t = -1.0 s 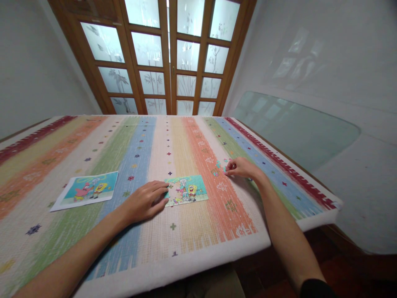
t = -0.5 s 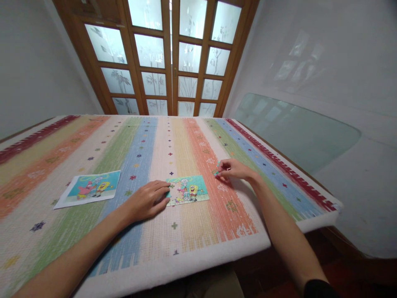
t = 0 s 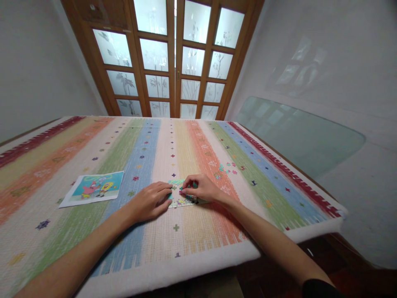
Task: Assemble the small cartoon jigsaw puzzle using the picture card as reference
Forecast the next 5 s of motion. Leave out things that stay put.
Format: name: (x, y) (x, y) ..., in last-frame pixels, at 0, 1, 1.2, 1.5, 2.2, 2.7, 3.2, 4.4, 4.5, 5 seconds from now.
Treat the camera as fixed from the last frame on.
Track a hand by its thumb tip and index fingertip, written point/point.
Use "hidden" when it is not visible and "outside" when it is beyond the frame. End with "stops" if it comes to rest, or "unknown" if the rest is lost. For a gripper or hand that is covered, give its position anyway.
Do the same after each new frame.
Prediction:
blue and pink puzzle piece: (229, 171) (229, 171) (229, 171) (229, 171) (229, 171) (229, 172) (228, 171) (219, 176) (213, 178) (189, 186)
right hand: (182, 192)/(183, 192) (179, 193)/(179, 192) (179, 194)/(180, 194) (186, 185)/(184, 184) (235, 170)/(235, 170) (232, 173)/(232, 172) (229, 174)/(229, 173) (220, 174)/(215, 179) (214, 177)/(211, 181) (189, 188)/(191, 187)

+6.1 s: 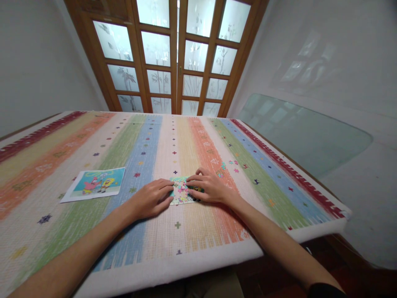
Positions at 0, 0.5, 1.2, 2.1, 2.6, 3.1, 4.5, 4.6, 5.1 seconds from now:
pink patterned puzzle piece: (236, 162) (236, 162) hidden (232, 162) (202, 175) (182, 190) (182, 190) (183, 192) (185, 192)
left hand: (172, 198)/(177, 193) (172, 198)/(178, 193) (171, 198)/(176, 192) (172, 197)/(175, 195) (171, 193)/(175, 191) (181, 195)/(181, 191) (175, 193)/(181, 189) (176, 195)/(183, 189) (179, 203)/(187, 197)
right hand: (188, 193)/(184, 190) (187, 193)/(182, 193) (218, 162)/(215, 163) (232, 160)/(231, 160) (203, 175)/(203, 174) (183, 191)/(185, 190) (184, 196)/(185, 194) (185, 197)/(186, 197) (186, 197)/(187, 199)

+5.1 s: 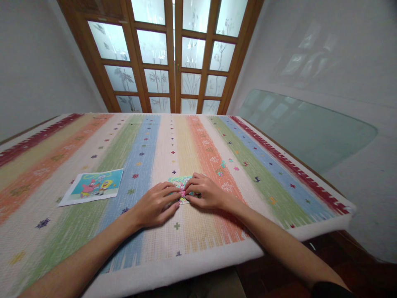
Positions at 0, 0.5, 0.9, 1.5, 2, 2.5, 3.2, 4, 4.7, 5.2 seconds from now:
light blue puzzle piece: (230, 160) (230, 160) (230, 160) (230, 160) (231, 160) (212, 162) (190, 177) (180, 183) stops
left hand: (178, 204)/(186, 197) (178, 207)/(186, 201) (178, 207)/(186, 202) (178, 208)/(186, 200) (178, 207)/(186, 201) (178, 206)/(186, 201) (174, 195)/(181, 188) stops
right hand: (186, 197)/(186, 199) (189, 198)/(185, 201) (191, 196)/(184, 201) (227, 160)/(223, 158) (231, 162)/(230, 162) (213, 162)/(211, 161) (191, 178)/(189, 178) (182, 185)/(179, 186) (184, 187)/(180, 183) (182, 192)/(179, 185)

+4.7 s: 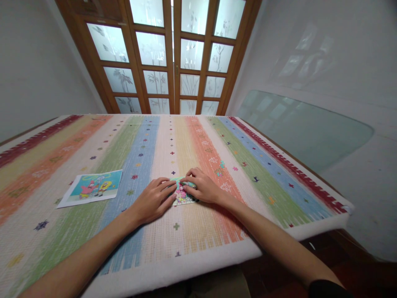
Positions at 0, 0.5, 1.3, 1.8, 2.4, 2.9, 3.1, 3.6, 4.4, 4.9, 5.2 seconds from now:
turquoise puzzle piece: (222, 165) (222, 165) (222, 165) (223, 166) (223, 167) (219, 170) (203, 174) (173, 190) (171, 194) stops
left hand: (175, 196)/(181, 188) (176, 197)/(182, 189) (175, 199)/(181, 189) (175, 198)/(181, 189) (175, 199)/(182, 188) (171, 195)/(180, 187) (166, 192)/(176, 185) (165, 192)/(176, 188) (173, 197)/(176, 190) stops
right hand: (183, 187)/(180, 184) (182, 193)/(178, 186) (230, 163)/(226, 159) (225, 168)/(219, 162) (222, 169)/(220, 167) (221, 168)/(220, 169) (206, 173)/(203, 173) (178, 193)/(174, 194) (175, 195)/(170, 196) (182, 193)/(175, 198) (180, 196)/(174, 200)

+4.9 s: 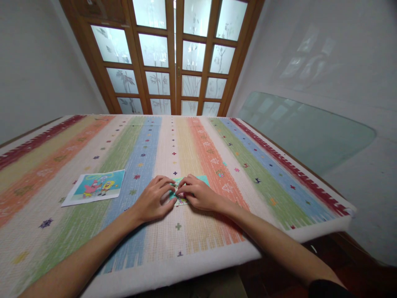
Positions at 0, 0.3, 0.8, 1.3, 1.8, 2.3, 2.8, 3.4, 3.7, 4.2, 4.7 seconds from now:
pink puzzle piece: (237, 170) (237, 170) (237, 170) (237, 170) (236, 170) (200, 177) (187, 188) (182, 194) stops
right hand: (184, 193)/(177, 198) (182, 196)/(176, 201) (184, 194)/(178, 199) (233, 165)/(230, 165) (236, 170)/(236, 169) (200, 179)/(198, 178) (189, 191)/(188, 190) (184, 197)/(181, 198) (183, 198)/(180, 199) (183, 197)/(180, 200) (191, 197)/(183, 199)

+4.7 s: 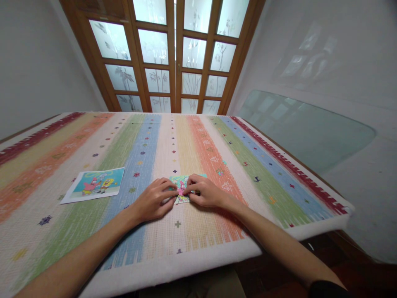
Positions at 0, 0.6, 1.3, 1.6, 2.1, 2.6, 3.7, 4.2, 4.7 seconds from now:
teal and pink puzzle piece: (224, 161) (224, 161) (225, 161) (225, 161) (220, 172) (215, 174) (180, 189) stops
left hand: (174, 198)/(182, 197) (175, 199)/(183, 197) (174, 198)/(181, 199) (174, 198)/(181, 199) (175, 198)/(180, 199) (174, 197)/(179, 184) (177, 193)/(181, 186) (176, 192)/(179, 186) (170, 195)/(177, 184)
right hand: (190, 195)/(183, 197) (187, 195)/(183, 199) (223, 159)/(217, 159) (229, 163)/(223, 161) (221, 175)/(221, 174) (215, 176)/(219, 175) (182, 190)/(180, 190) stops

